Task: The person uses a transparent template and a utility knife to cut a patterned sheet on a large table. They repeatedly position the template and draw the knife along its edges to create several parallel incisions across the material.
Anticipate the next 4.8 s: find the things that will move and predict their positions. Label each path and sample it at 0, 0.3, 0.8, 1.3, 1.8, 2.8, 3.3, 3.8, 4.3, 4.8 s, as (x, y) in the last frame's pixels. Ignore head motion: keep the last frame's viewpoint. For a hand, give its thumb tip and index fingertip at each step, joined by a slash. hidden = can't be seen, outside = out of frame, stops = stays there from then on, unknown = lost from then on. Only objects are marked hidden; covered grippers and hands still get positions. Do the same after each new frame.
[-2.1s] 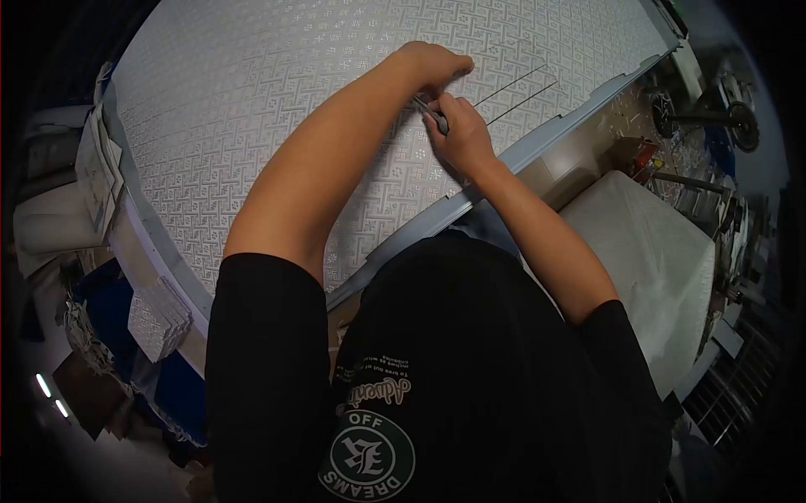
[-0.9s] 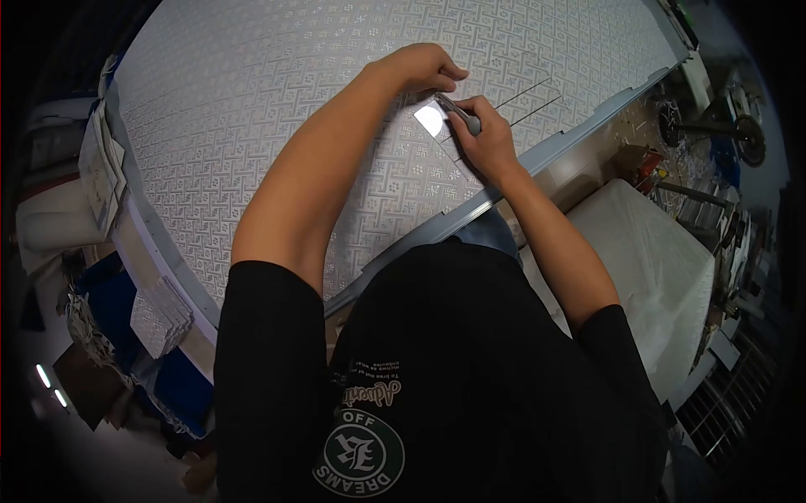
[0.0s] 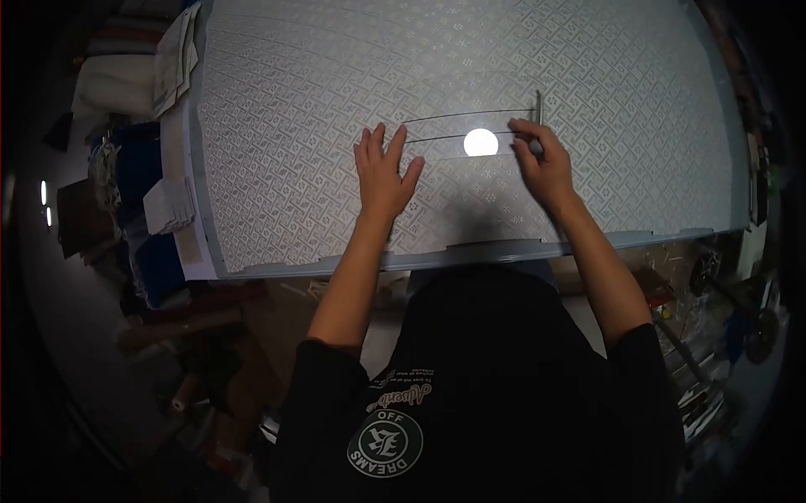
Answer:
gray utility knife: (538, 123) (553, 120) stops
transparent template with two black lines: (466, 116) (466, 113) (470, 103) stops
right hand: (516, 145)/(519, 122) (529, 146)/(538, 124) (530, 140)/(542, 127) (530, 137)/(543, 125) (530, 134)/(542, 123) (529, 134)/(538, 100) (529, 135)/(537, 104) (529, 135)/(537, 103) (530, 135)/(540, 119) (530, 134)/(542, 122)

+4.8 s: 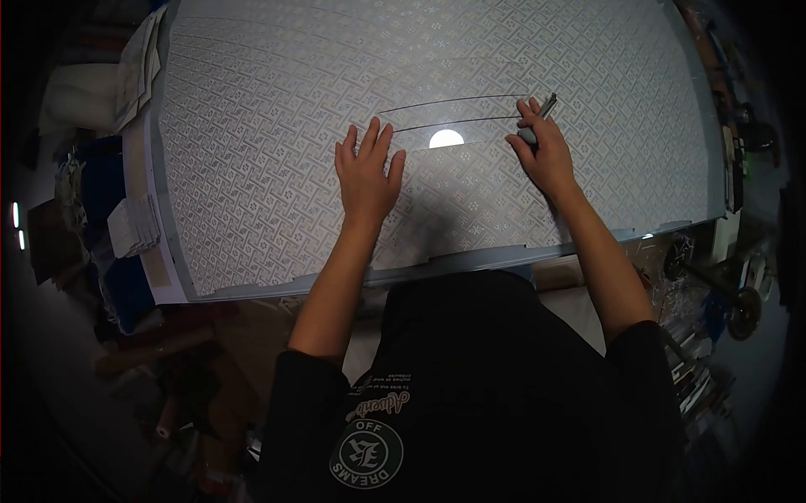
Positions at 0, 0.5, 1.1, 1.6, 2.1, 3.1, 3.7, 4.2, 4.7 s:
gray utility knife: (539, 117) (566, 133) (557, 152) (553, 151) (544, 118) (547, 59) (531, 48) (524, 66) (516, 64)
left hand: (401, 154)/(390, 128) (402, 153)/(391, 129) (508, 127)/(497, 81) (513, 131)/(497, 77) (512, 131)/(501, 72) (509, 134)/(501, 73) (509, 137)/(503, 71) (511, 134)/(502, 71) (510, 130)/(501, 70)
right hand: (512, 138)/(524, 125) (534, 140)/(548, 132) (551, 155)/(558, 149) (549, 152)/(556, 149) (538, 115)/(549, 114) (544, 64)/(546, 55) (527, 55)/(529, 48) (518, 64)/(521, 61) (510, 65)/(516, 60)

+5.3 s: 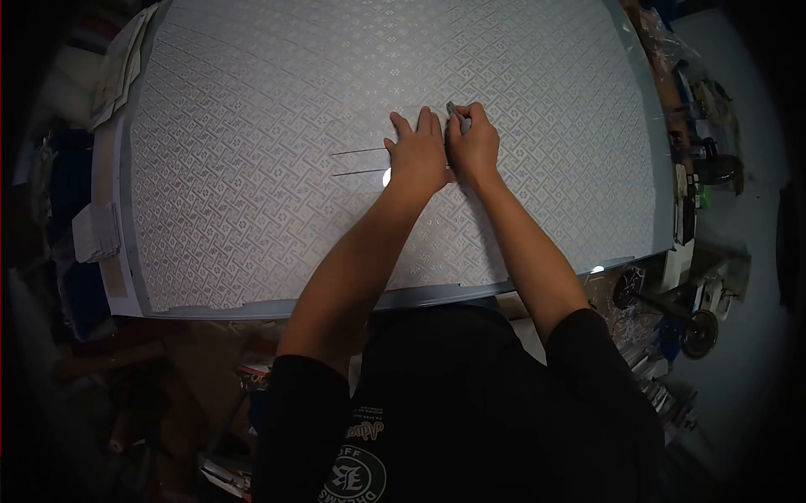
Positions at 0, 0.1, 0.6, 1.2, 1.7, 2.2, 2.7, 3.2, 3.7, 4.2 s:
gray utility knife: (458, 117) (462, 115) (450, 97) (367, 101) (361, 101) (357, 103) (341, 109) (495, 173) (496, 181) (490, 185)
left hand: (451, 178)/(435, 118) (452, 176)/(426, 118) (452, 180)/(423, 118) (452, 180)/(425, 118) (451, 180)/(424, 117) (448, 179)/(423, 119) (449, 180)/(420, 127) (449, 178)/(406, 116) stops
right hand: (452, 115)/(460, 111) (457, 114)/(465, 109) (445, 105)/(445, 98) (365, 110)/(363, 102) (362, 111)/(357, 102) (359, 111)/(355, 102) (341, 117)/(338, 108) (495, 179)/(489, 171) (495, 191)/(494, 183) (488, 191)/(490, 185)

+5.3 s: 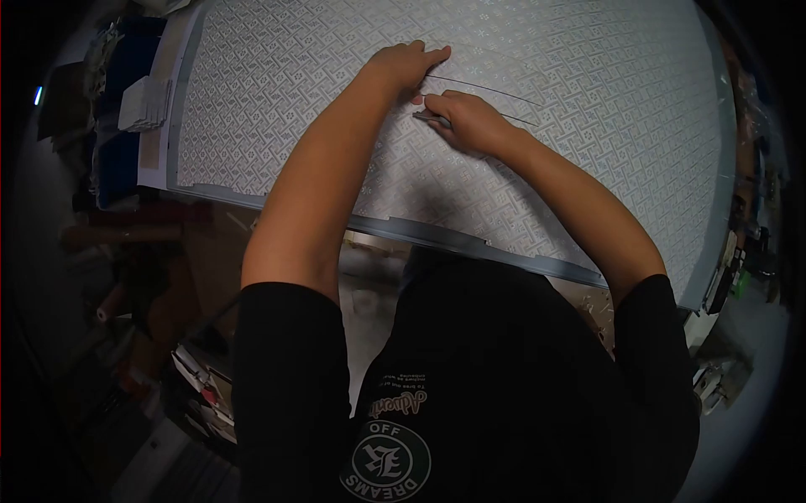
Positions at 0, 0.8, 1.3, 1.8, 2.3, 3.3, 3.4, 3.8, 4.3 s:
gray utility knife: (432, 118) (415, 115) (393, 127) (391, 103) (398, 60) (434, 46) (434, 46) (449, 91) (479, 103)
transparent template with two black lines: (461, 82) (461, 82) (461, 82) (461, 82) (461, 82) (461, 82) (461, 82) (476, 98) (484, 91)
left hand: (410, 87)/(448, 53) (411, 88)/(449, 51) (423, 102)/(449, 55) (428, 91)/(471, 60) (441, 58)/(469, 53) (467, 59)/(484, 61) (466, 58)/(481, 61) (423, 25)/(436, 20) (349, 116)/(348, 82)
right hand: (431, 123)/(434, 115) (409, 121)/(409, 111) (388, 127)/(398, 120) (387, 103)/(393, 101) (394, 61)/(401, 59) (427, 48)/(441, 43) (426, 46)/(440, 42) (437, 88)/(448, 83) (471, 111)/(482, 89)

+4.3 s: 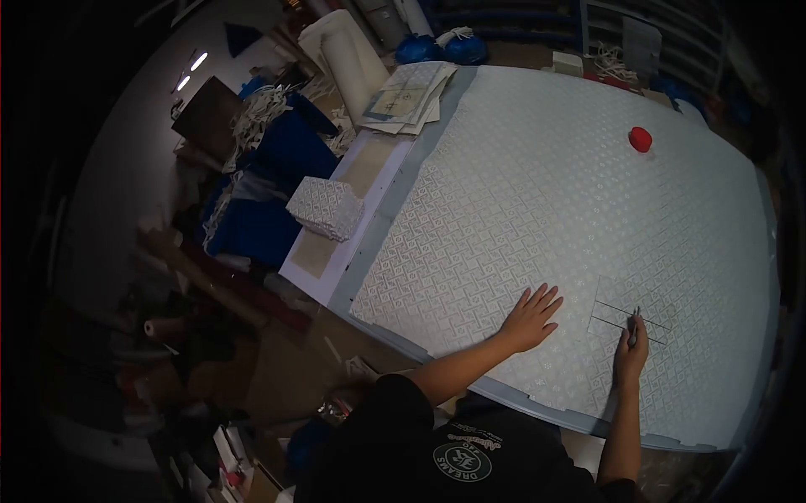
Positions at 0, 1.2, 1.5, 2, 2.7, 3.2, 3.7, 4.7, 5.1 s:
gray utility knife: (633, 327) (684, 406) (688, 398) (711, 394) (696, 415) stops
transparent template with two black lines: (632, 314) (688, 392) (689, 381) (686, 377) (672, 400) stops
left hand: (554, 326)/(559, 298) (631, 390)/(636, 358) (632, 381)/(635, 355) (639, 393)/(633, 369) (646, 425)/(652, 401) stops
right hand: (627, 333)/(637, 317) (673, 412)/(688, 397) (679, 407)/(689, 390) (697, 403)/(705, 398) (678, 427)/(690, 419) (676, 430)/(689, 422) (676, 430)/(688, 423) (678, 431)/(694, 415) (677, 432)/(695, 414)

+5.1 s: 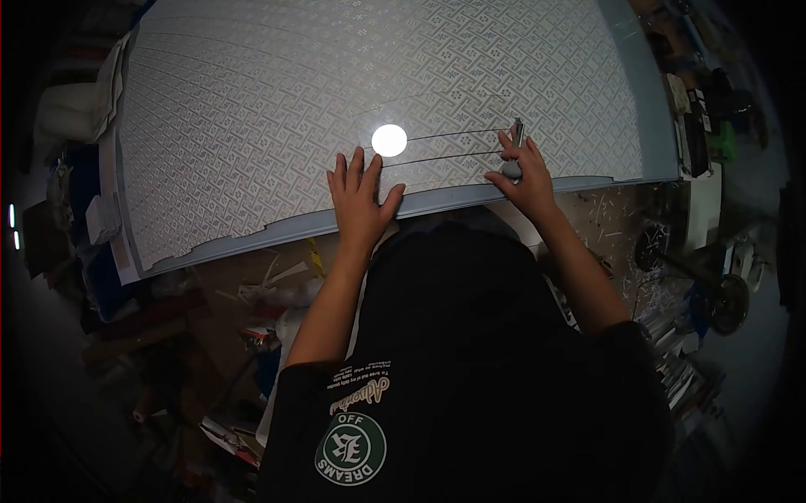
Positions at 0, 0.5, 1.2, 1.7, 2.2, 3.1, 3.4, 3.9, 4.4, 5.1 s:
gray utility knife: (515, 148) (514, 148) (515, 149) (516, 148) (515, 148) (536, 175) (540, 182) (530, 182) stops
left hand: (400, 188)/(379, 158) (400, 188)/(378, 158) (401, 188)/(378, 157) (400, 188)/(378, 158) (401, 189)/(380, 158) (482, 158)/(466, 104) (486, 159)/(466, 102) (490, 160)/(473, 99) (492, 161)/(487, 102) (492, 161)/(487, 103)
right hand: (488, 175)/(499, 138) (488, 176)/(503, 152) (488, 173)/(505, 158) (488, 175)/(503, 155) (488, 175)/(502, 152) (519, 179)/(535, 157) (532, 185)/(541, 176) (523, 185)/(530, 177) (523, 190)/(533, 182) (519, 176)/(526, 171)

